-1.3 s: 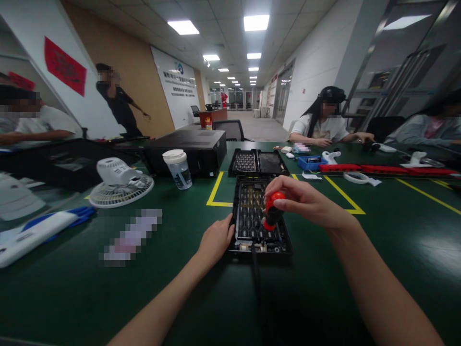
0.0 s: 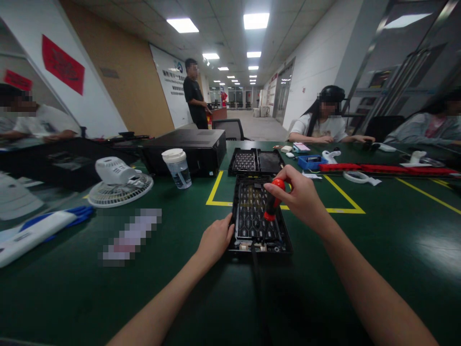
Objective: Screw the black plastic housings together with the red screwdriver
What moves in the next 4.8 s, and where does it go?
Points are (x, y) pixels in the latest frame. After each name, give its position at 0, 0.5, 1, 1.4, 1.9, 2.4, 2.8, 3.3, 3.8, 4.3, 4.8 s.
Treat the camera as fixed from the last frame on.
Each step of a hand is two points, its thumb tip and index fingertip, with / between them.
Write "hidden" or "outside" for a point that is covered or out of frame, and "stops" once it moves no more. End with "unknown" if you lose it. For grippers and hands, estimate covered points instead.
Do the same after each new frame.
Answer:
right hand: (267, 185)/(280, 187) (268, 183)/(283, 186) (265, 184)/(280, 189) (261, 188)/(278, 189) (264, 185)/(260, 186) (269, 190)/(264, 183) (268, 191)/(269, 188) (281, 179)/(269, 187) (282, 179)/(272, 182) (285, 181)/(276, 182) (282, 185)/(275, 184)

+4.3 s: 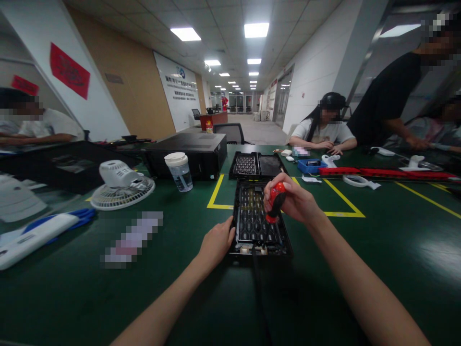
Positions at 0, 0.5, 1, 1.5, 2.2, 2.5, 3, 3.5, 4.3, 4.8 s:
right hand: (285, 185)/(276, 186) (282, 189)/(276, 188) (278, 192)/(277, 192) (274, 194)/(281, 196) (267, 196)/(279, 198) (267, 194)/(281, 198) (269, 190)/(284, 200) (270, 189)/(281, 201) (270, 189)/(276, 194) (265, 192)/(256, 189)

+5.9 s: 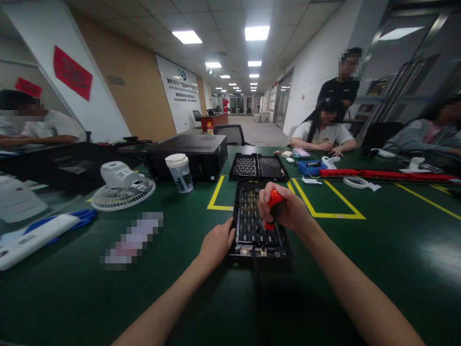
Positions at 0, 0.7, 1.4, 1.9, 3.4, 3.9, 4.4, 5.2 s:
right hand: (277, 189)/(270, 201) (278, 190)/(271, 199) (274, 191)/(273, 197) (269, 193)/(273, 197) (267, 188)/(280, 199) (268, 190)/(280, 203) (271, 187)/(275, 193) (272, 196)/(269, 200)

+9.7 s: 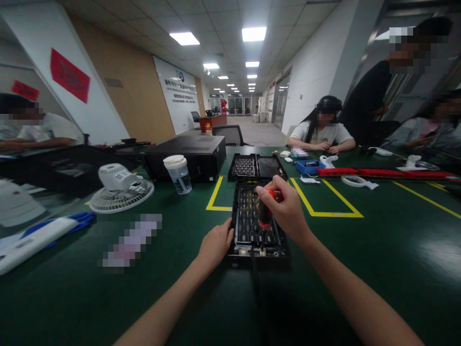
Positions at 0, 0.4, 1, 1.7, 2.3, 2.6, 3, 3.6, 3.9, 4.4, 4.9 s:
right hand: (259, 189)/(269, 198) (263, 188)/(274, 198) (266, 187)/(276, 198) (266, 187)/(273, 194) (263, 201)/(254, 198) (263, 202)/(268, 207) (274, 188)/(269, 203) (273, 186)/(267, 198) (273, 185)/(266, 198) (274, 186)/(265, 196) (273, 188)/(269, 194)

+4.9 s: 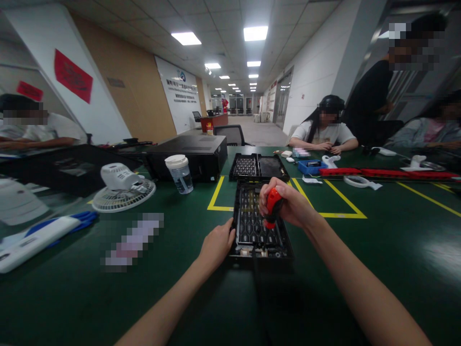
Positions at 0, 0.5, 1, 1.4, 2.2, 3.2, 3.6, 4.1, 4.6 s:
right hand: (277, 188)/(272, 194) (276, 191)/(271, 195) (272, 195)/(270, 197) (269, 195)/(275, 197) (268, 192)/(280, 196) (277, 196)/(269, 199) (278, 198)/(275, 208) (264, 198)/(264, 206) (257, 196)/(258, 205)

